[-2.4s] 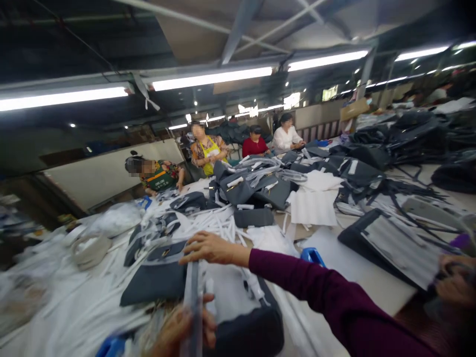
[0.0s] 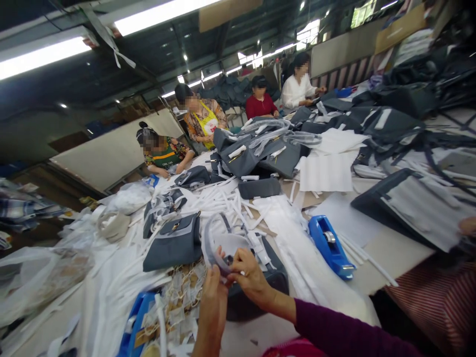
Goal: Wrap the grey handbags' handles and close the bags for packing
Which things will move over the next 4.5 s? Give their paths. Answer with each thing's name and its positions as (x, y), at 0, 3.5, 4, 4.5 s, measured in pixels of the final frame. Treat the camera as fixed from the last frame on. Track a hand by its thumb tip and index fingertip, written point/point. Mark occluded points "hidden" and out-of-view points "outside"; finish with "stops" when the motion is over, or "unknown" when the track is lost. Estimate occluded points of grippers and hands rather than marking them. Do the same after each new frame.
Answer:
grey handbag with wrapped straps: (251, 278) hidden (237, 275) (234, 272)

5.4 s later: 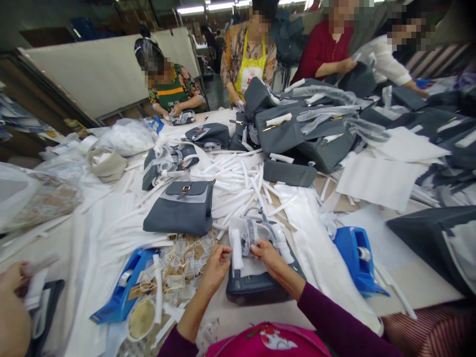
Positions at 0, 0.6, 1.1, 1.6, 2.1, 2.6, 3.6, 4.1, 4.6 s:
grey handbag with wrapped straps: (262, 266) (264, 266) (265, 267) (266, 267) (265, 268) (264, 268) (265, 274) (269, 274) (274, 275)
left hand: (229, 262)/(232, 252) (236, 251)/(231, 244) (244, 242)/(242, 242) (252, 242)/(251, 243) (251, 246)/(246, 244) (250, 246)/(250, 247) (250, 249)/(247, 252) unknown
right hand: (249, 246)/(254, 252) (250, 250)/(249, 252) (252, 250)/(250, 254) (264, 242)/(259, 238) (256, 268)/(255, 266) (253, 243)/(255, 244) (255, 234)/(254, 229) (299, 229)/(290, 219) (287, 240)/(284, 242)

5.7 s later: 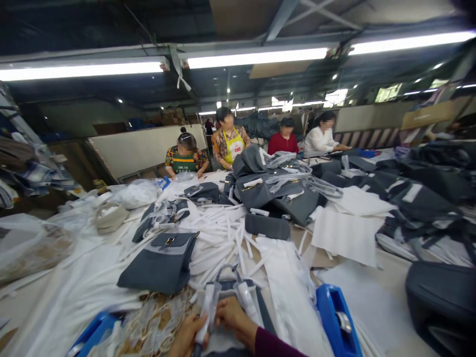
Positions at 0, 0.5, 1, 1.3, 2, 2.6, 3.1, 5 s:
grey handbag with wrapped straps: (237, 322) (231, 327) (232, 348) (234, 351) (234, 353) (233, 353) (232, 355) (235, 339)
left hand: (211, 308)/(210, 318) (210, 310)/(210, 319) (212, 313)/(211, 318) (213, 313)/(212, 318) (212, 313)/(209, 324) (210, 319)/(208, 323) (205, 318)/(205, 323) (219, 313)/(210, 307)
right hand: (218, 314)/(218, 314) (230, 316)/(222, 312) (211, 305)/(210, 312) (213, 306)/(209, 311) (212, 311)/(206, 308) (208, 314)/(207, 320) (211, 316)/(201, 322) outside

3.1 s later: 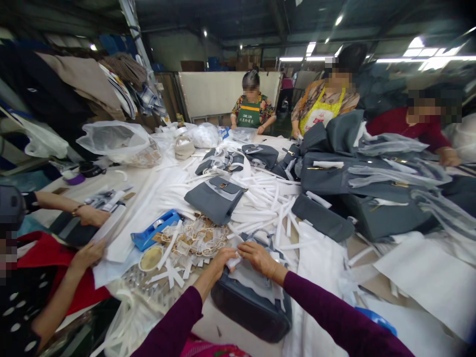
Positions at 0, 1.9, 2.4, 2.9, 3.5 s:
grey handbag with wrapped straps: (252, 294) (258, 285) (253, 290) (248, 288) (251, 286)
left hand: (239, 256)/(237, 259) (251, 261)/(244, 251) (245, 257)/(240, 249) (241, 256)/(241, 251) (241, 256)/(239, 254)
right hand: (243, 258)/(235, 257) outside (274, 294)/(272, 299) (244, 256)/(243, 259) (245, 267)/(249, 262)

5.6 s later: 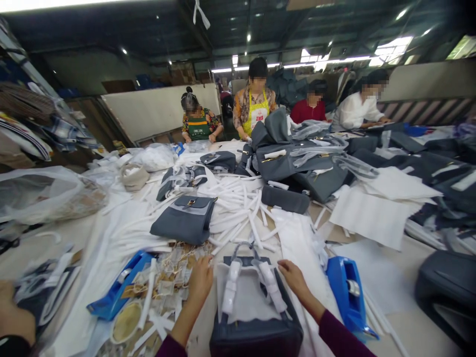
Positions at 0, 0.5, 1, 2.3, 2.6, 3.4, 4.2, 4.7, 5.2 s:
grey handbag with wrapped straps: (251, 307) (251, 309) (251, 310) (253, 307) (251, 310) (262, 320) (286, 344) stops
brown hang tag with string: hidden hidden hidden (169, 259) (184, 259) (204, 259) (238, 257) (237, 254) (239, 264)
left hand: (215, 269)/(219, 262) (252, 248)/(259, 248) (230, 251)/(235, 246) (167, 251)/(164, 251) (182, 240)/(177, 235) (199, 244)/(195, 240) (241, 243)/(236, 241) (237, 236)/(235, 241) (231, 237)/(229, 243)
right hand: (279, 269)/(276, 268) (251, 248)/(249, 247) unknown

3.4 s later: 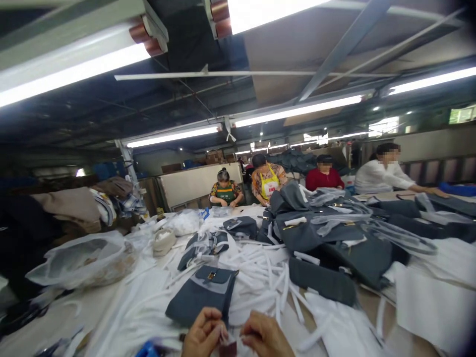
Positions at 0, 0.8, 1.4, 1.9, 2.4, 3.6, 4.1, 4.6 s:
brown hang tag with string: (228, 348) (265, 346) (263, 343) outside (262, 350) hidden hidden hidden
left hand: (225, 322)/(221, 318) (266, 325)/(262, 324) (262, 315)/(261, 322) (257, 314)/(254, 324) (256, 305)/(254, 311) unknown
right hand: (246, 340)/(242, 342) (260, 308)/(255, 320) (269, 343)/(270, 337) (275, 332)/(277, 335) (282, 343)/(278, 352) (306, 309)/(307, 317) outside outside

